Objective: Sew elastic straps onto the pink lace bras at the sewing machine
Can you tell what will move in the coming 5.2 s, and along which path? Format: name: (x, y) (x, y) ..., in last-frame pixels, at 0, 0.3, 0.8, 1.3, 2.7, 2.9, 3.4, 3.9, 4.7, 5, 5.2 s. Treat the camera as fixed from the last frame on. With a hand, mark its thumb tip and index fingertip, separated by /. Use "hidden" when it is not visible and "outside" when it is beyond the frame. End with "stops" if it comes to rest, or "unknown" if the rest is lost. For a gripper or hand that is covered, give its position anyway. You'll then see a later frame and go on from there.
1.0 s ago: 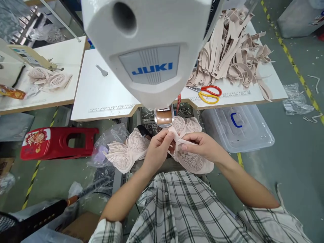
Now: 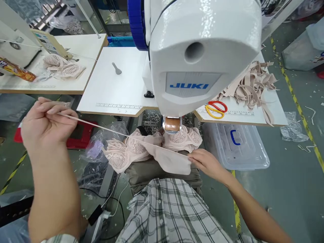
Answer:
pink lace bra (first): (171, 155) (173, 147) (178, 150) (169, 150) (163, 142) (164, 142) (167, 143) (168, 140) (172, 141) stops
left hand: (45, 101)/(44, 101) (82, 115)/(80, 118) (170, 147)/(165, 156) (176, 165)/(176, 162) (168, 145)/(168, 147) (170, 147)/(169, 150) (173, 153)/(173, 157) (170, 147)/(167, 153) (174, 148)/(171, 153) (177, 144)/(172, 147) (178, 141)/(173, 141)
right hand: (188, 157)/(187, 161) (199, 145)/(201, 142) (170, 146)/(169, 145) (178, 137)/(181, 140) (172, 147)/(168, 147) (173, 147)/(171, 148) (176, 154)/(175, 156) (178, 148)/(176, 150) (178, 149)/(177, 150) (177, 146)/(176, 148) (177, 143)/(177, 146)

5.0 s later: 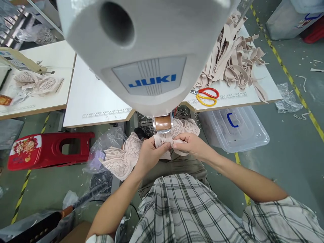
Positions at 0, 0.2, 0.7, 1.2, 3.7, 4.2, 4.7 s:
pink lace bra (first): (166, 140) (166, 140) (157, 141) (152, 127) hidden hidden (159, 129)
left hand: (171, 143)/(168, 146) (172, 140)/(168, 141) (127, 159)/(139, 126) (160, 141)/(165, 131) (163, 134)/(164, 119) (165, 134)/(164, 120) (168, 136)/(150, 117)
right hand: (172, 145)/(172, 147) (172, 142)/(172, 145) (168, 135)/(168, 138) (168, 124)/(173, 127) unknown

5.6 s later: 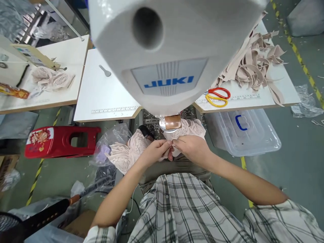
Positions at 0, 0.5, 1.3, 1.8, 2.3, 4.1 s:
pink lace bra (first): (182, 133) (176, 136) (180, 133) (176, 136) (168, 137) (182, 148)
red and yellow scissors: (216, 97) (216, 97) (210, 99) (187, 156) (190, 156) hidden
left hand: (175, 142)/(171, 154) (168, 139)/(170, 148) (170, 137)/(167, 145) (165, 137)/(165, 146) (158, 140)/(156, 147) (170, 158)/(180, 139)
right hand: (177, 143)/(177, 146) (171, 138)/(170, 136) (216, 99)/(215, 96) (192, 159)/(189, 152) (194, 160)/(191, 150) (187, 130)/(188, 136)

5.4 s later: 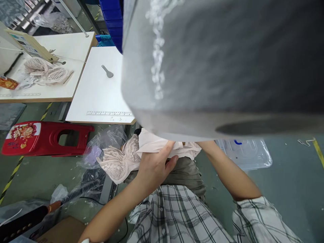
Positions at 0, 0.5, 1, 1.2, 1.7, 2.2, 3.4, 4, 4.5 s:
pink lace bra (first): (162, 144) (163, 145) (160, 145) (160, 145) (161, 144) (167, 143) (194, 141) (179, 145) (182, 142)
pink lace bra (second): (120, 161) (120, 161) (120, 161) (120, 161) (120, 161) (120, 161) (120, 161) (121, 163) (114, 169)
left hand: (175, 154)/(175, 140) (174, 153)/(174, 139) (170, 154)/(172, 137) (172, 154)/(174, 137) (177, 155)/(178, 136) (183, 161)/(170, 140) (161, 147)/(166, 139) (107, 171)/(108, 178) (99, 173)/(99, 180)

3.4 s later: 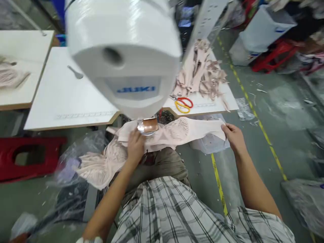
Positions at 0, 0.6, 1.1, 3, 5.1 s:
pink lace bra (first): (172, 133) (160, 139) (161, 136) (161, 136) hidden
pink lace bra (second): (101, 165) (102, 165) (94, 169) (165, 150) (146, 133)
left hand: (141, 142)/(145, 134) (86, 177)/(88, 185) (76, 180)/(77, 189) (171, 147)/(170, 160) (148, 127)/(153, 131)
right hand: (221, 125)/(219, 125) (142, 146)/(141, 141) (122, 181)/(116, 163) (174, 141)/(158, 146) unknown

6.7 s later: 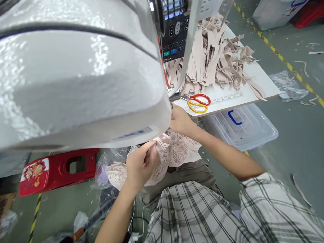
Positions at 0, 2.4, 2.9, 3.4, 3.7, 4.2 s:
pink lace bra (second): (170, 150) (160, 155) (163, 154) (211, 180) (186, 175) (173, 157)
left hand: (152, 149)/(155, 143) (149, 141)/(150, 150) (148, 141)/(149, 148) (179, 162)/(175, 157) (169, 171)/(167, 172) (150, 155)/(154, 153)

